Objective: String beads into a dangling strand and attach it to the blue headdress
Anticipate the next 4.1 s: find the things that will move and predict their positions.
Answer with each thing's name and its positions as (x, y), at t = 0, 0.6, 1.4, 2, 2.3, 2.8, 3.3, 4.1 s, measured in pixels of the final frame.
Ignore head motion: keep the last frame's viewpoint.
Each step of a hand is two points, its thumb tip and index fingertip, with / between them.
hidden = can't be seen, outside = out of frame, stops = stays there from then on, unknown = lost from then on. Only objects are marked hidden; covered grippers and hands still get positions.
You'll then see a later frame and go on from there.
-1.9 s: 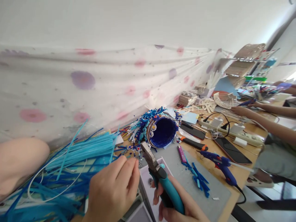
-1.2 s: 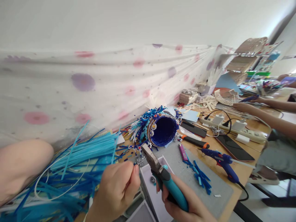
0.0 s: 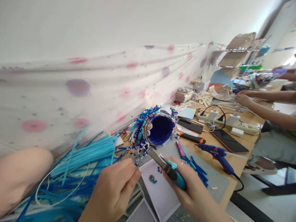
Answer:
teal-handled pliers: (167, 168) (168, 177) (170, 173) (203, 163) (203, 166) (201, 160) (194, 163) (180, 169)
thin metal wire pin: (140, 170) (149, 178) (159, 178) (149, 160) (149, 160) (145, 154) (125, 151) (123, 154)
left hand: (138, 171)/(133, 187) (150, 182)/(154, 167) (157, 178)/(159, 196) (145, 158)/(145, 176) (147, 159)/(144, 176) (145, 152)/(147, 164) (125, 149)/(128, 156) (119, 153)/(121, 157)
right hand: (168, 181)/(160, 168) (174, 182)/(166, 170) (176, 178)/(173, 171) (197, 165)/(190, 170) (202, 172)/(203, 181) (206, 168)/(194, 169) (192, 166)/(192, 169) (179, 174)/(182, 167)

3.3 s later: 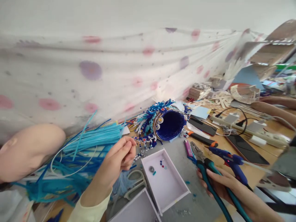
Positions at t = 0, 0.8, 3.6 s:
teal-handled pliers: (205, 165) (186, 168) (189, 186)
left hand: (135, 139)/(137, 147) (129, 143)/(130, 146) unknown
right hand: (203, 167)/(200, 171) (184, 172)/(188, 166) (163, 162)/(165, 164)

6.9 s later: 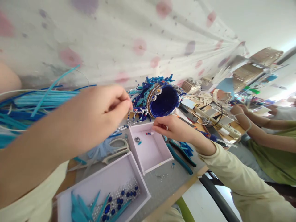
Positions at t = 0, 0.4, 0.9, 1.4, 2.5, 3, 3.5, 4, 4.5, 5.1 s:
thin metal wire pin: (131, 104) (148, 123) (151, 135) (163, 124) (168, 126) (167, 130) (167, 125) (164, 125) (164, 124) (163, 131)
small red bead: (149, 134) (149, 130) (149, 149) (149, 156) stops
left hand: (130, 105)/(124, 113) (150, 128)/(147, 124) (153, 137)/(150, 137) (171, 128)/(160, 126) (173, 128)/(162, 129) (171, 130)/(163, 125) (162, 124)/(156, 124) (167, 126)/(158, 128) (164, 126)/(157, 127) (163, 132)/(158, 136)
right hand: (153, 127)/(158, 131) (152, 122)/(157, 127) (163, 114)/(165, 121) (165, 119)/(171, 129) (170, 128)/(169, 130) (164, 130)/(172, 135) (175, 125)/(171, 129) (169, 128)/(164, 128) (168, 128)/(165, 128) (168, 133)/(161, 132)

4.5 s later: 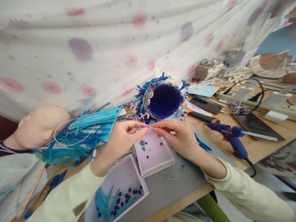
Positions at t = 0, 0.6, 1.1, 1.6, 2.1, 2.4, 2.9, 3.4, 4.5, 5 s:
thin metal wire pin: (150, 126) (152, 133) (138, 124) (114, 109) (110, 118) (139, 130) (158, 144) (158, 145) (160, 150) (161, 150)
left hand: (148, 128)/(147, 130) (150, 134)/(149, 138) (138, 124)/(135, 128) (112, 111)/(111, 116) (112, 117)/(111, 122) (137, 129)/(138, 134) (151, 144)/(155, 148) (152, 146)/(157, 148) (156, 150)/(158, 153) (155, 149)/(160, 154)
right hand: (154, 129)/(151, 130) (156, 134)/(150, 134) (168, 139)/(164, 141) (191, 135)/(202, 150) (185, 137)/(185, 141) (175, 137)/(175, 138) (166, 148)/(165, 149) (163, 149)/(161, 149) (163, 151)/(161, 152) (163, 151)/(163, 153)

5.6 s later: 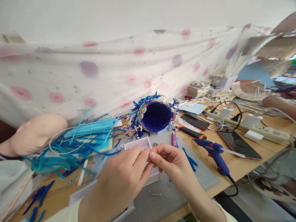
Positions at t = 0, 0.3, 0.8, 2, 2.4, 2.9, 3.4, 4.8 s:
thin metal wire pin: (151, 157) (151, 155) (150, 155) (149, 168) (148, 173) (146, 174) (146, 169) (147, 175)
left hand: (151, 160)/(150, 157) (148, 159)/(149, 156) (144, 161)/(148, 154) (144, 173)/(144, 175) (143, 175)/(141, 186) (142, 174)/(139, 187) (142, 182)/(145, 180) (140, 176)/(137, 190)
right hand: (148, 152)/(149, 159) (150, 153)/(149, 158) (149, 155)/(151, 161) (148, 167)/(151, 175) (146, 172)/(150, 181) (143, 173)/(151, 190) (145, 168)/(153, 184) (149, 178)/(147, 183)

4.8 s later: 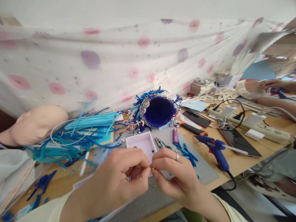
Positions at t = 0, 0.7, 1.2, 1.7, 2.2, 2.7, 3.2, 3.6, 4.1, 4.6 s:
thin metal wire pin: (151, 168) (151, 171) (150, 169) (149, 172) (152, 167) (152, 157) (150, 159) (147, 168) (147, 165) (149, 168)
left hand: (144, 168)/(141, 181) (144, 169)/(143, 185) (146, 171)/(141, 183) (140, 171)/(139, 182) (147, 171)/(145, 183) (150, 163)/(148, 162) (146, 165)/(145, 178) (140, 165)/(144, 176) (139, 163)/(136, 174) (145, 165)/(143, 177)
right hand: (153, 171)/(152, 175) (152, 169)/(156, 179) (155, 173)/(155, 173) (151, 175)/(153, 179) (152, 164)/(159, 188) (152, 155)/(159, 177) (151, 161)/(158, 177) (152, 169)/(150, 174) (151, 168)/(149, 165) (149, 164)/(156, 182)

